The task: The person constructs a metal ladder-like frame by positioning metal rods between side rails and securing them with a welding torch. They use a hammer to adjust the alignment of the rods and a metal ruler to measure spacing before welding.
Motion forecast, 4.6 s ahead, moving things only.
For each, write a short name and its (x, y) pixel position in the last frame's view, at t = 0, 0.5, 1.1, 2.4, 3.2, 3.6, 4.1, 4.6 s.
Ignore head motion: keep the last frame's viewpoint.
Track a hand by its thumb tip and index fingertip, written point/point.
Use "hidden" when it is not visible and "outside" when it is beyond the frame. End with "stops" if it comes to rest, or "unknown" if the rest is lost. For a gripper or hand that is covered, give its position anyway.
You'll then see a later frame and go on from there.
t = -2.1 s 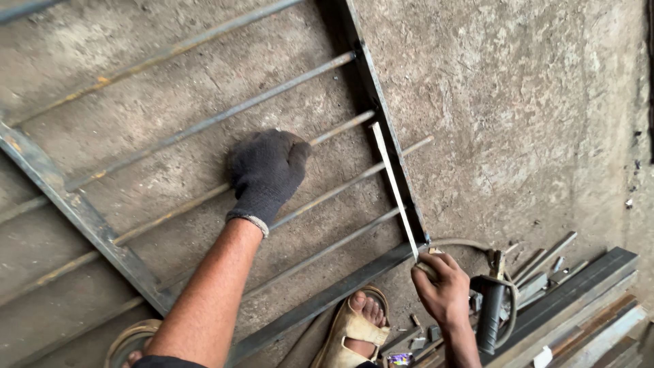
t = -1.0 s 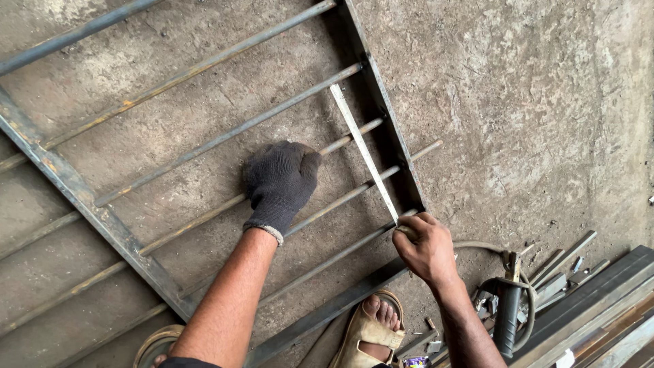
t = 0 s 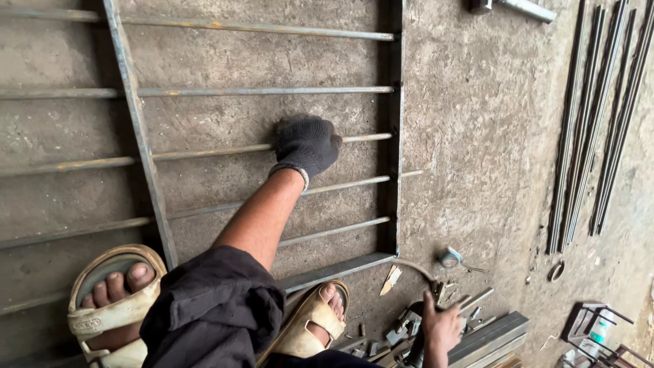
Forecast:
black welding electrode holder with cable: (429, 317) (444, 297) (421, 242) (455, 142) (454, 142) (455, 140) (452, 131) (427, 179)
left hand: (339, 138)/(325, 143) (334, 139)/(322, 142) (335, 133)/(319, 142) (343, 131)/(331, 130) (341, 129)/(327, 132) (342, 126)/(328, 129) (342, 119)/(329, 127) (340, 115)/(329, 122)
right hand: (427, 292)/(460, 303) (432, 284)/(463, 286) (405, 241)/(442, 217) (436, 151)/(467, 134) (435, 150)/(466, 134) (435, 149)/(467, 133) (432, 142)/(464, 126) (407, 194)/(431, 162)

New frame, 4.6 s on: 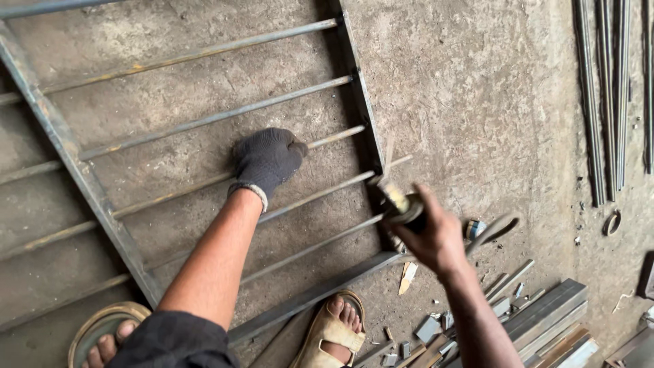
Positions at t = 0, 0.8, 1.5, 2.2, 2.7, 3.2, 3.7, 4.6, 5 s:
black welding electrode holder with cable: (406, 210) (388, 205) (406, 204) (408, 202) (393, 201) (380, 205) (404, 213) (485, 246) (515, 266)
left hand: (305, 148)/(297, 154) (306, 151)/(297, 158) (304, 152)/(296, 153) (303, 150)/(297, 152) (308, 148)/(296, 153) (293, 134)/(279, 144) (289, 131)/(288, 134) (279, 139)/(261, 137) (327, 176)/(310, 153)
right hand: (394, 219)/(416, 180) (376, 216)/(397, 176) (391, 204)/(394, 188) (390, 210)/(407, 175) (378, 207)/(392, 175) (365, 211)/(393, 179) (387, 220)/(414, 183) (469, 252)/(503, 239) (502, 262)/(541, 264)

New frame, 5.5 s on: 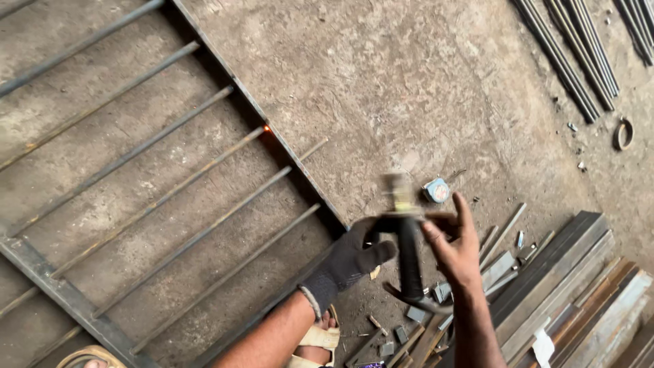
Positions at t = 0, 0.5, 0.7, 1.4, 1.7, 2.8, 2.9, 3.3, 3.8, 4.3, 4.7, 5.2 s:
small blue and white tape measure: (436, 190) (436, 190) (436, 190) (445, 198) (467, 222) hidden hidden hidden hidden hidden hidden hidden
black welding electrode holder with cable: (406, 237) (389, 223) (400, 218) (379, 219) (396, 214) outside hidden hidden outside outside hidden outside
left hand: (388, 242)/(383, 226) (387, 248)/(383, 245) (386, 252)/(384, 249) (397, 254)/(392, 249) (423, 279)/(419, 272) outside unknown
right hand: (432, 222)/(467, 194) (425, 203)/(434, 199) (402, 217)/(420, 213) (434, 202)/(440, 189) (491, 205)/(467, 201) unknown

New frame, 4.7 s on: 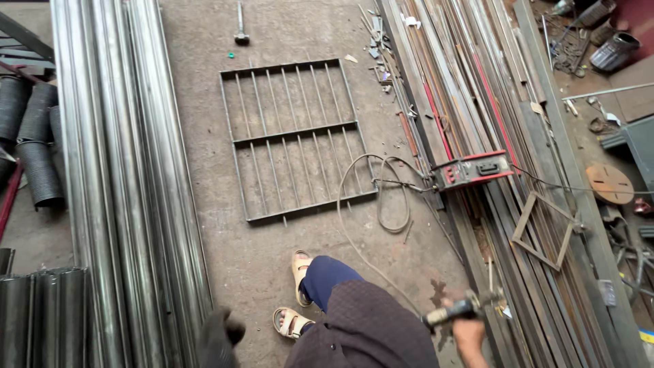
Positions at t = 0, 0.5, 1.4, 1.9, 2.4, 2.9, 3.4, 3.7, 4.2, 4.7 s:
small blue and white tape measure: hidden hidden hidden (311, 176) (294, 163) (316, 191) (317, 194) (318, 195) (324, 216) (326, 206)
black welding electrode holder with cable: (461, 310) (392, 302) (381, 262) (368, 253) stops
left hand: (218, 276)/(228, 271) (288, 241)/(290, 244) (306, 200)/(303, 199) (295, 173)/(295, 179) (279, 150)/(277, 155) (258, 166)/(251, 168) (258, 165)/(253, 165) (262, 164)/(258, 165) (263, 166)/(261, 167) (296, 175)/(292, 178)
right hand: (442, 293)/(448, 304) (384, 284)/(394, 292) (368, 244)/(367, 249) (306, 177)/(309, 174) (293, 165)/(291, 158) (314, 191)/(312, 188) (314, 194)/(312, 192) (315, 195)/(314, 191) (320, 214)/(323, 213) (337, 207)/(339, 204)

